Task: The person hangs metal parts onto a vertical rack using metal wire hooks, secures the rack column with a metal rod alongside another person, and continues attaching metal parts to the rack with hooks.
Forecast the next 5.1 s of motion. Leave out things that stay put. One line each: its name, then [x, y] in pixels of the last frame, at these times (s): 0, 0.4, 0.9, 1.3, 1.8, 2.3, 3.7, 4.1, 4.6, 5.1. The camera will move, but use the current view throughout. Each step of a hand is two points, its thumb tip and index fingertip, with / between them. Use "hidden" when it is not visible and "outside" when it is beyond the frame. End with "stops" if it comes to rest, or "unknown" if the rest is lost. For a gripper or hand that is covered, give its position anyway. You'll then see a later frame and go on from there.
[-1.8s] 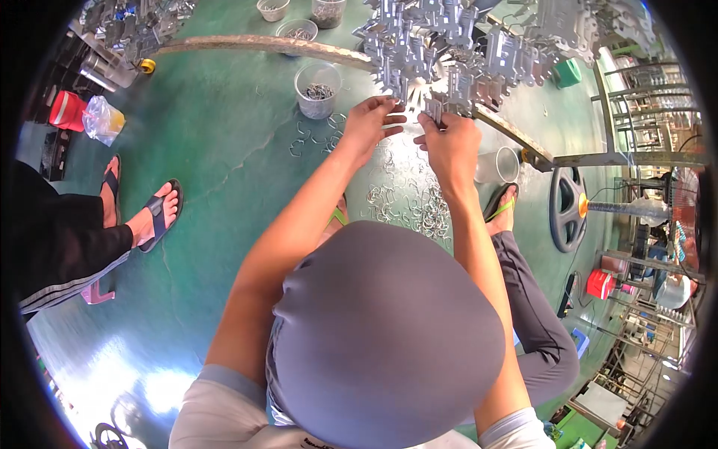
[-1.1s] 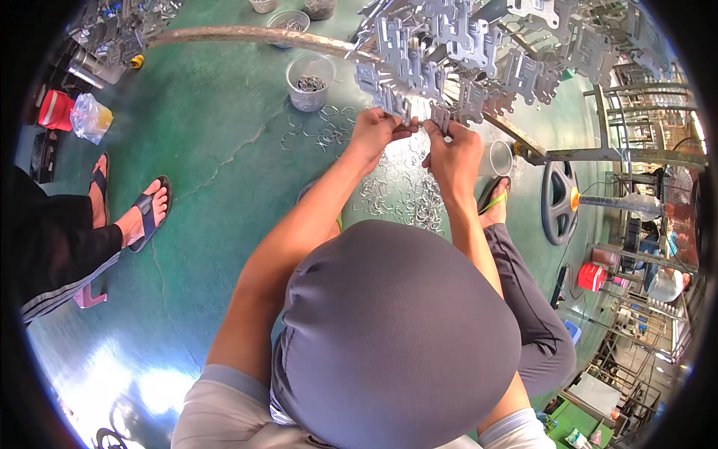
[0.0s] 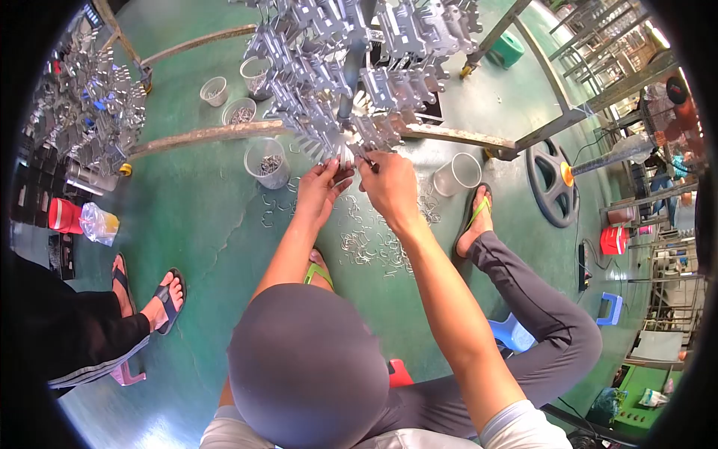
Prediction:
silver metal bracket: [359, 153] [362, 160] [366, 170] [359, 184] [350, 202] [343, 196] [346, 196] [341, 195] [360, 194] [369, 174]
left hand: [333, 161]/[340, 162] [333, 165]/[337, 167] [337, 175]/[347, 171] [343, 173]/[348, 170] [329, 198]/[331, 193] [354, 204]/[339, 176] [356, 207]/[344, 178] [352, 205]/[341, 179] [353, 218]/[352, 201] [361, 193]/[356, 192]
right hand: [360, 163]/[364, 163] [358, 166]/[368, 171] [373, 185]/[377, 181] [371, 183]/[377, 178] [363, 218]/[368, 212] [368, 219]/[366, 216] [369, 212]/[371, 204] [363, 217]/[364, 208] [365, 209]/[367, 198] [368, 185]/[374, 181]

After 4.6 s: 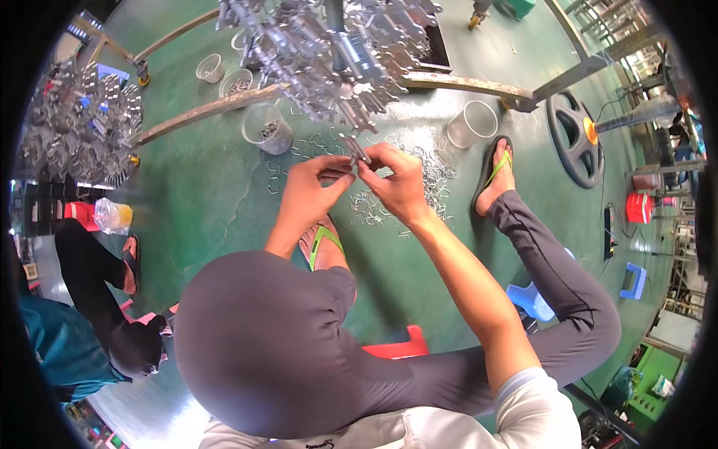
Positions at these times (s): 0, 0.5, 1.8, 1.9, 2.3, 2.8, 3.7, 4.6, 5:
silver metal bracket: [356, 150] [364, 128] [361, 106] [360, 107] [365, 109] [341, 117] [344, 146] [335, 162] [332, 165]
left hand: [351, 177]/[349, 159] [358, 149]/[353, 148] [335, 113]/[345, 113] [338, 112]/[345, 113] [345, 114]/[354, 116] [342, 123]/[350, 118] [347, 156]/[341, 147] [342, 168]/[338, 158] [337, 175]/[336, 153]
right hand: [362, 165]/[363, 153] [362, 139]/[369, 134] [355, 116]/[371, 118] [354, 115]/[369, 118] [358, 117]/[372, 120] [344, 132]/[347, 127] [347, 184]/[357, 172] [404, 193]/[411, 194] [418, 182]/[418, 180]

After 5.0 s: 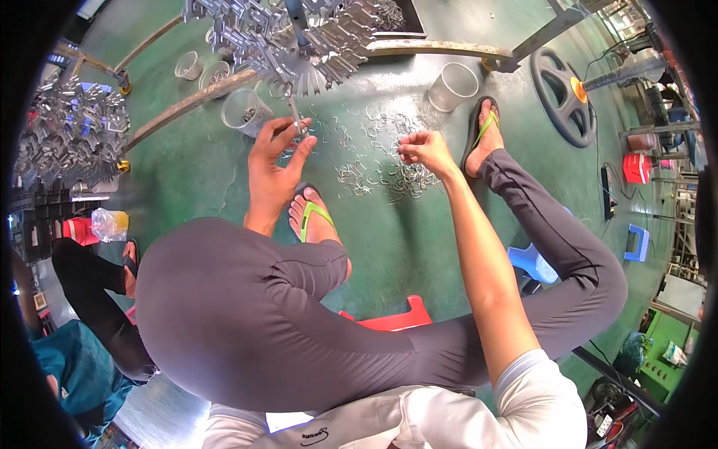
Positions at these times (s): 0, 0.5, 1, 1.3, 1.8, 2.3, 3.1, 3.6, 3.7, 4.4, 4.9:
silver metal bracket: [304, 134] [307, 135] [321, 144] [320, 147] [310, 153] [314, 149] [314, 153] [314, 153] [313, 153] [309, 150] [302, 155]
silver metal bracket: [294, 110] [294, 110] [294, 110] [294, 110] [294, 110] [294, 110] [294, 110] [294, 110] [294, 110] [294, 110] [293, 126]
left hand: [311, 142]/[307, 121] [312, 146]/[308, 128] [327, 155]/[328, 135] [326, 160]/[327, 142] [311, 160]/[313, 140] [313, 152]/[313, 133] [314, 157]/[313, 136] [312, 154]/[314, 137] [312, 154]/[313, 136] [311, 157]/[312, 139] [302, 161]/[295, 135]
right hand: [400, 147]/[401, 145] [398, 122]/[393, 115] [315, 104]/[309, 90] [334, 82]/[328, 68] [428, 175]/[420, 168] [448, 173]/[429, 159] [423, 183]/[422, 180] [421, 182]/[424, 183] [422, 180]/[427, 176] [386, 102]/[378, 94] [294, 108]/[296, 99]

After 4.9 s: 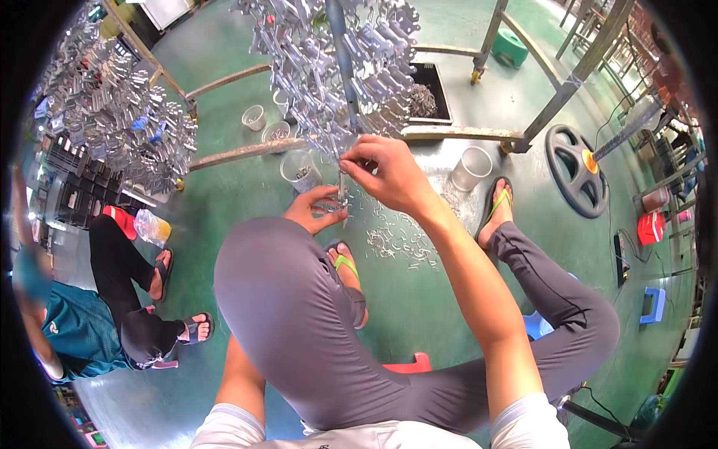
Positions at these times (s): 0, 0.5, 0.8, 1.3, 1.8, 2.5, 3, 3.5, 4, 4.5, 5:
silver metal bracket: [343, 207] [346, 203] [349, 200] [332, 163] [363, 169] [337, 196] [333, 183] [357, 197] [349, 208] [374, 192] [357, 194]
silver metal bracket: [342, 181] [341, 145] [338, 155] [303, 61] [341, 65] [326, 108] [317, 121] [344, 122] [351, 126] [348, 107] [361, 102]
metal wire hook: hidden hidden hidden hidden hidden hidden hidden [343, 90] [346, 96] [340, 66] [365, 67]
left hand: [343, 210]/[340, 192] [347, 155]/[345, 135] [342, 155]/[344, 140] [280, 17]/[292, 33] [319, 16]/[339, 26] [332, 118]/[326, 102] [316, 128]/[314, 110] [340, 142]/[350, 114] [347, 147]/[360, 116] outside outside
right hand: [346, 167]/[348, 161] [351, 169]/[351, 163] [359, 111]/[359, 105] [315, 63]/[317, 59] [346, 35]/[343, 41] [381, 200]/[383, 200] [382, 134]/[382, 131] [362, 91]/[355, 80] [363, 99]/[355, 92] [357, 70]/[351, 61] [377, 63]/[371, 56]

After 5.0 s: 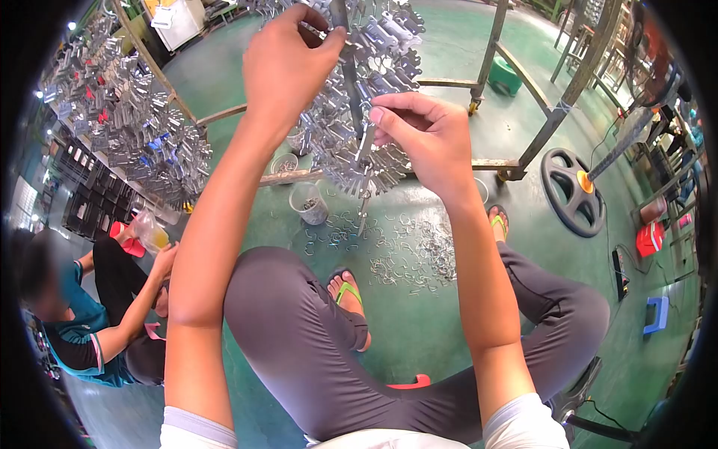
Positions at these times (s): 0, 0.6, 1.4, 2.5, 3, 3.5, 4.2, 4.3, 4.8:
silver metal bracket: [362, 222] [369, 214] [377, 203] [366, 200] [362, 203] [361, 205] [359, 204] stops
silver metal bracket: [366, 144] [354, 103] hidden hidden hidden [347, 181] stops
metal wire hook: [369, 116] [356, 74] hidden hidden hidden hidden hidden hidden hidden
left hand: [344, 32]/[324, 32] [331, 38]/[321, 38] [324, 155]/[325, 143] [364, 197]/[362, 191] [359, 199]/[357, 191] [357, 200]/[353, 192] [354, 199]/[350, 191] stops
right hand: [378, 113]/[374, 105] [365, 79]/[362, 73] [351, 91]/[347, 86] [410, 262]/[409, 259] [400, 275]/[396, 272] [416, 260]/[421, 254] [414, 249]/[414, 247] [420, 239]/[421, 239] [399, 228]/[405, 226]

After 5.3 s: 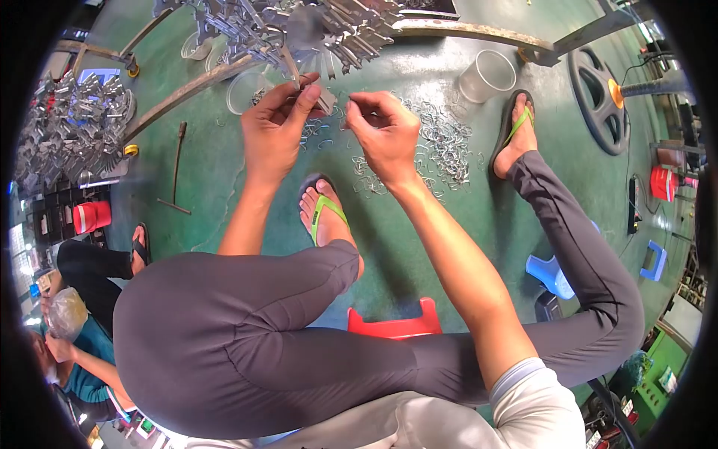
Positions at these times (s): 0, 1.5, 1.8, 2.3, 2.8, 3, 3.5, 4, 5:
silver metal bracket: [321, 99] [336, 102] [327, 96] [321, 93] [316, 94] [321, 106] [318, 117] hidden hidden
left hand: [314, 88]/[314, 79] [346, 104]/[337, 80] [339, 106]/[331, 82] [335, 103]/[326, 80] [327, 103]/[318, 81] [328, 113]/[321, 88] [320, 120]/[309, 96] [336, 128]/[329, 118] [331, 131]/[315, 104]
right hand: [350, 109]/[352, 101] [360, 158]/[361, 156] [389, 227]/[391, 225] [382, 198]/[387, 194] [412, 186]/[415, 185] [436, 179]/[436, 174] [453, 174]/[453, 167] [428, 217]/[432, 211] [440, 197]/[447, 174]

